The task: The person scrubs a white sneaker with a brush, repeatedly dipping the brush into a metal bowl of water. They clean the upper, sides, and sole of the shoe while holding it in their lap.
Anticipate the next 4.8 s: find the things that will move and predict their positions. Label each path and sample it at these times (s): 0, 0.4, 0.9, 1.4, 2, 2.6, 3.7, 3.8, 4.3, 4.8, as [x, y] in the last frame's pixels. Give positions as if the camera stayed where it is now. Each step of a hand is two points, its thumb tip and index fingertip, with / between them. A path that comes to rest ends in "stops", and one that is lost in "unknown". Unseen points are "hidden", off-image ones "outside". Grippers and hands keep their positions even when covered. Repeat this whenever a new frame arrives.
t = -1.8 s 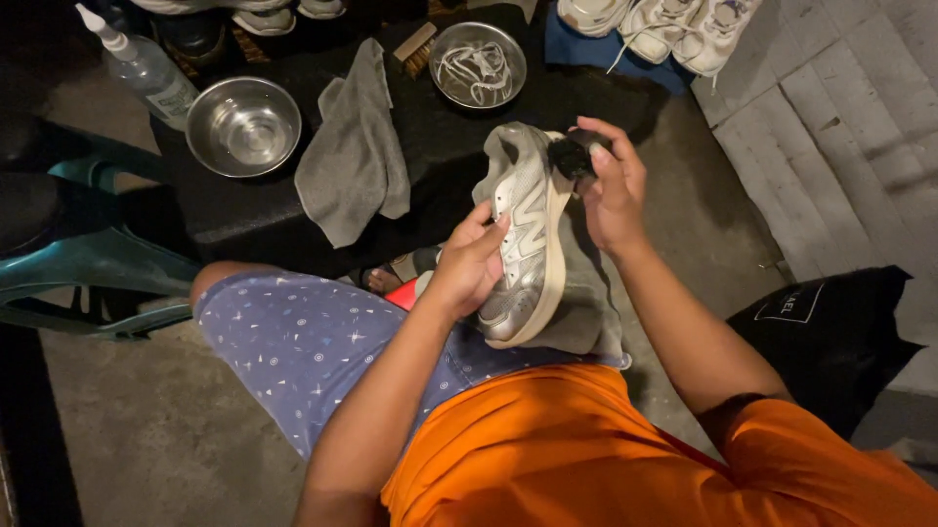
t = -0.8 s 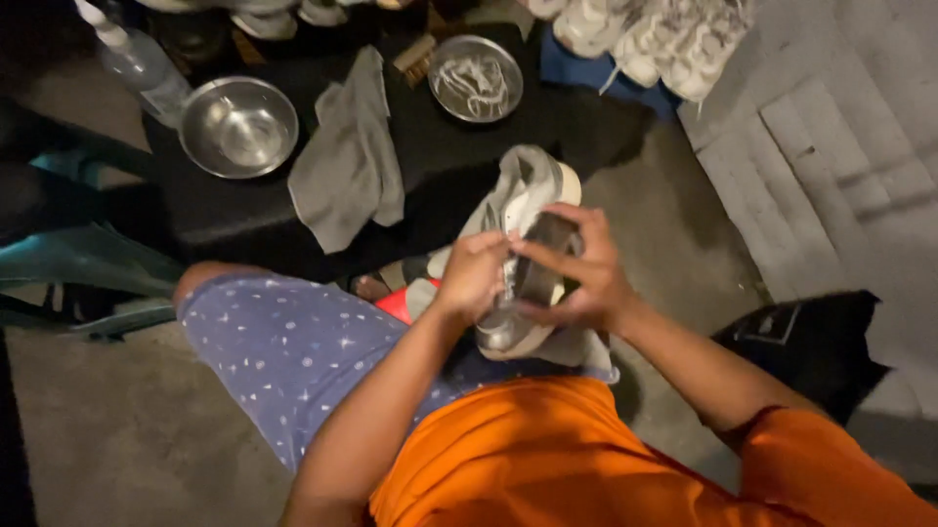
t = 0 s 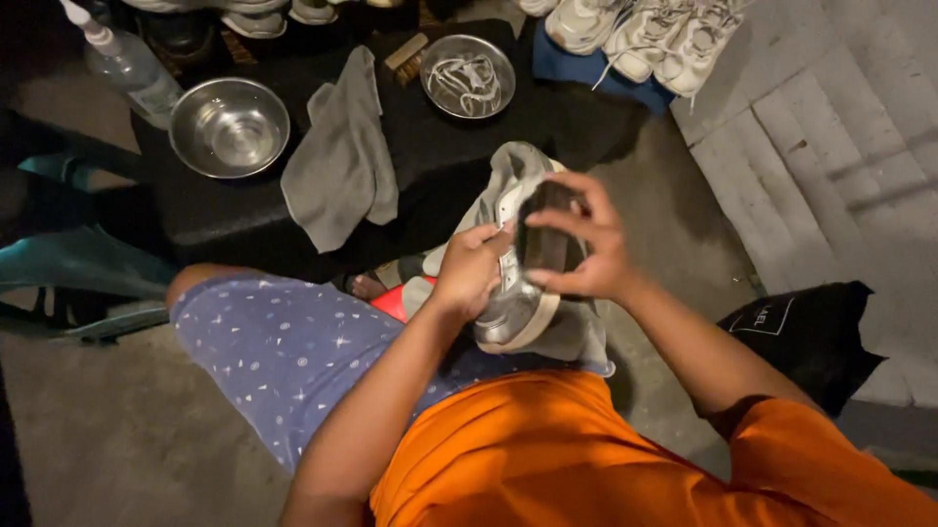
white and silver unlaced sneaker: [516, 252] [517, 249] [519, 250] [520, 250] [520, 249] [533, 232] [536, 245] [528, 250] [534, 244] [525, 243]
dark wooden brush with black bristles: [548, 234] [563, 198] [561, 201] [568, 197] [572, 197] [634, 171] [604, 176] [567, 211] [620, 159] [579, 208]
left hand: [518, 224]/[523, 236] [510, 219]/[513, 230] [510, 226]/[511, 231] [507, 226]/[508, 232] [509, 225]/[511, 232] [538, 235]/[536, 200] [556, 253]/[559, 199] [553, 253]/[556, 190] [542, 248]/[542, 187] [543, 244]/[543, 181]
right hand: [523, 276]/[530, 219] [535, 235]/[553, 189] [533, 235]/[554, 187] [536, 230]/[557, 181] [536, 248]/[549, 191] [640, 185]/[629, 144] [564, 196]/[607, 143] [527, 251]/[560, 188] [580, 170]/[625, 121] [541, 236]/[580, 171]

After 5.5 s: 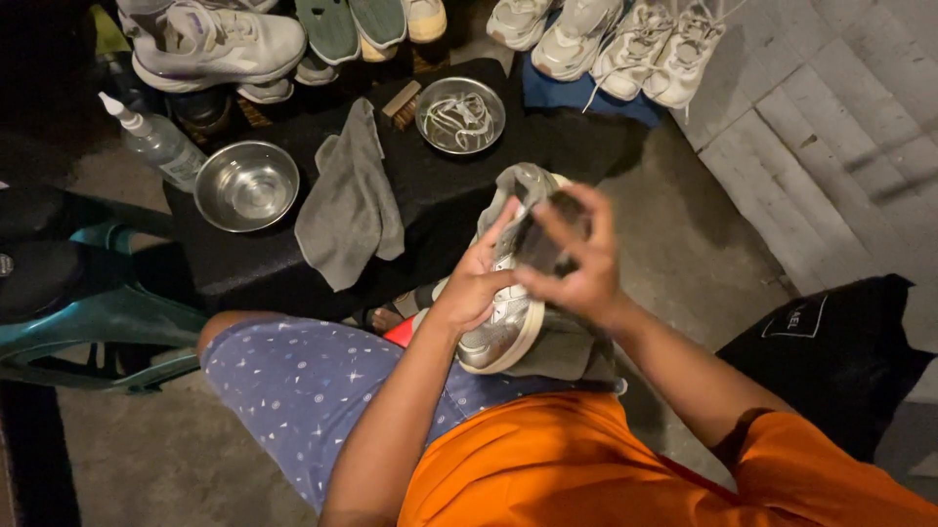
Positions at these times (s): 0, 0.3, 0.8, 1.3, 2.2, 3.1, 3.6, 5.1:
white and silver unlaced sneaker: [513, 271] [513, 269] [518, 268] [507, 264] [488, 249] [482, 240] [473, 234] [491, 250]
dark wooden brush with black bristles: [551, 239] [565, 217] [589, 199] [544, 232] [442, 112] [436, 97] [455, 87] [473, 77]
left hand: [528, 271]/[510, 198] [528, 271]/[517, 201] [525, 271]/[512, 204] [511, 262]/[491, 194] [479, 223]/[481, 195] [472, 211]/[481, 192] [468, 201]/[465, 174] [494, 214]/[500, 169]
right hand: [514, 271]/[540, 208] [534, 235]/[557, 180] [550, 215]/[576, 170] [509, 263]/[527, 209] [454, 143]/[417, 70] [443, 126]/[417, 58] [454, 70]/[453, 45] [473, 46]/[475, 48]

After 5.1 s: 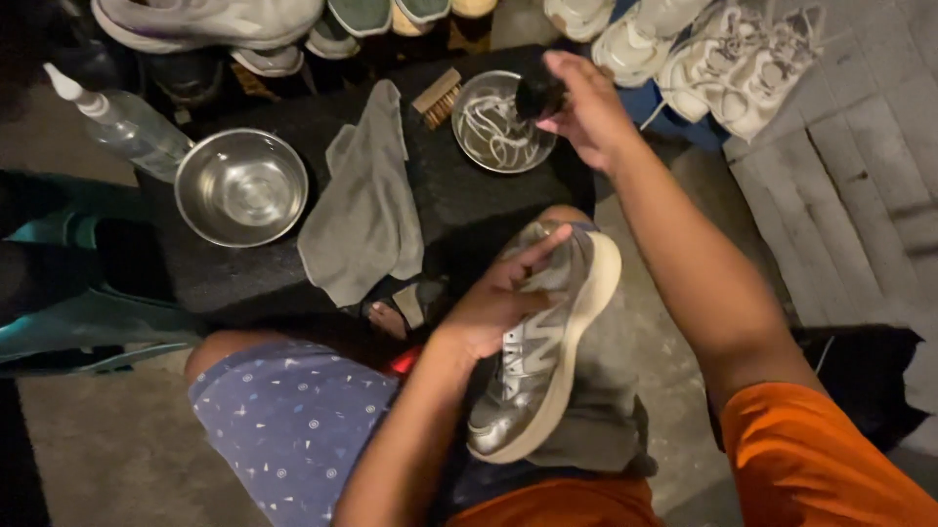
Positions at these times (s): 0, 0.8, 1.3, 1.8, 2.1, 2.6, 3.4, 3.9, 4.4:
white and silver unlaced sneaker: [550, 337] [548, 405] [573, 421] [577, 375] [582, 377] [573, 371] [564, 369] [568, 366] [579, 365]
dark wooden brush with black bristles: [539, 97] [596, 406] [659, 376] [690, 342] [663, 356] [671, 355] [639, 356] [647, 352] [674, 328]
left hand: [562, 299]/[567, 232] [526, 419]/[553, 284] [526, 309]/[637, 300] [616, 379]/[667, 288] [612, 377]/[671, 285] [598, 382]/[648, 285] [584, 378]/[621, 278] [595, 374]/[615, 270] [585, 378]/[608, 282]
right hand: [549, 61]/[547, 58] [546, 449]/[580, 385] [595, 403]/[646, 350] [638, 358]/[701, 308] [604, 380]/[654, 327] [610, 374]/[666, 324] [577, 377]/[620, 340] [582, 373]/[628, 330] [609, 337]/[658, 301]

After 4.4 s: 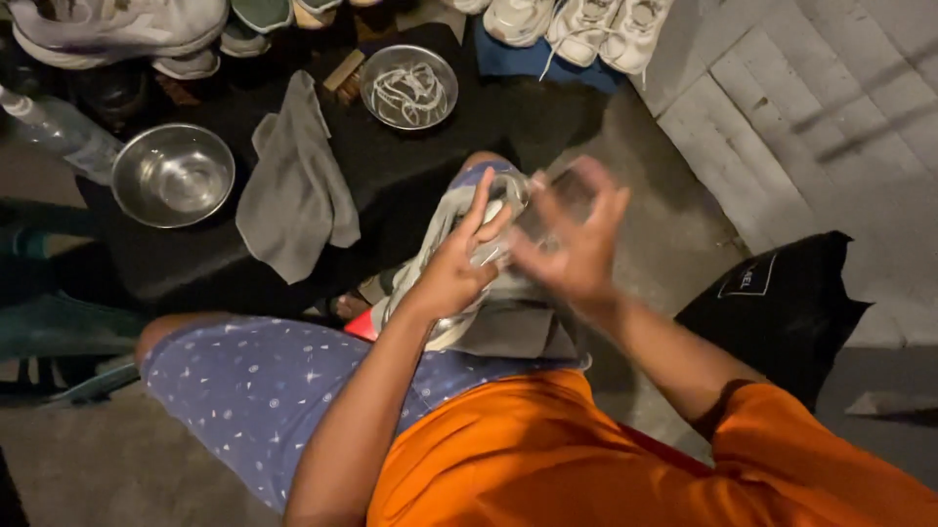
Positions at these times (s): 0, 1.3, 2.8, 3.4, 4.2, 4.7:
white and silver unlaced sneaker: [481, 258] [467, 259] [489, 253] [472, 259] [457, 255] [459, 248]
dark wooden brush with black bristles: [557, 208] [522, 226] [568, 159] [553, 203] [493, 248] [485, 258]
left hand: [493, 272]/[486, 173] [496, 259]/[478, 163] [503, 255]/[500, 187] [485, 235]/[491, 210] [465, 219]/[468, 215] [459, 217]/[454, 220]
right hand: [509, 234]/[533, 182] [480, 252]/[498, 203] [584, 154]/[579, 121] [510, 232]/[530, 184] [456, 277]/[471, 233] [445, 300]/[465, 242]

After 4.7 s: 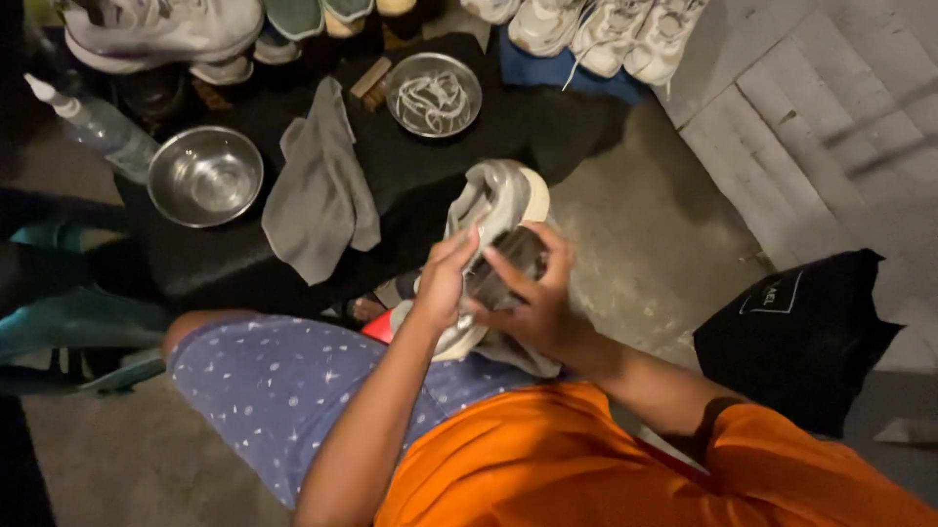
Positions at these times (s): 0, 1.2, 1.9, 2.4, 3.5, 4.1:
dark wooden brush with black bristles: [507, 269] [543, 216] [484, 276] [554, 225] stops
left hand: [482, 228]/[477, 230] [487, 220]/[488, 222] [463, 223]/[464, 223] [502, 229]/[486, 206] [512, 217]/[496, 207] [502, 221]/[491, 191]
right hand: [466, 309]/[488, 252] [505, 229]/[543, 188] [458, 321]/[467, 269] [560, 244]/[591, 199] [560, 247]/[586, 203] [559, 242]/[583, 201]

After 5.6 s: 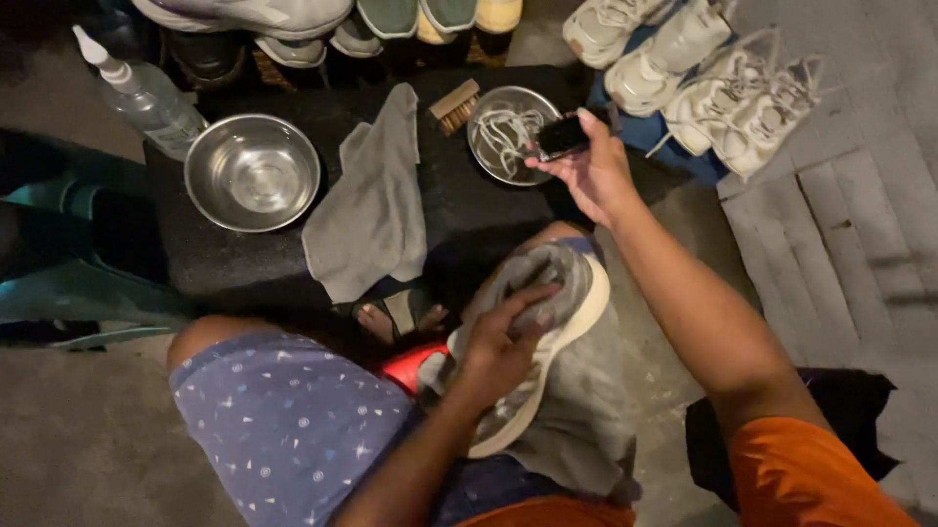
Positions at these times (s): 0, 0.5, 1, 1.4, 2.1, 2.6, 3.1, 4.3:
white and silver unlaced sneaker: [542, 340] [525, 321] [516, 307] [521, 311] [517, 316] [520, 320] [522, 324] [568, 360]
dark wooden brush with black bristles: [563, 136] [514, 128] [501, 136] [500, 145] [521, 109] [518, 118] [539, 105] [697, 302]
left hand: [544, 317]/[555, 285] [533, 297]/[548, 274] [527, 274]/[536, 243] [535, 282]/[535, 246] [532, 285]/[527, 243] [542, 306]/[549, 270] [535, 296]/[548, 264] [591, 326]/[619, 281]
right hand: [581, 107]/[557, 124] [493, 144]/[531, 124] [526, 169]/[488, 98] [524, 182]/[478, 121] [525, 151]/[510, 76] [519, 89]/[513, 100] [555, 51]/[548, 79] [734, 297]/[691, 249]

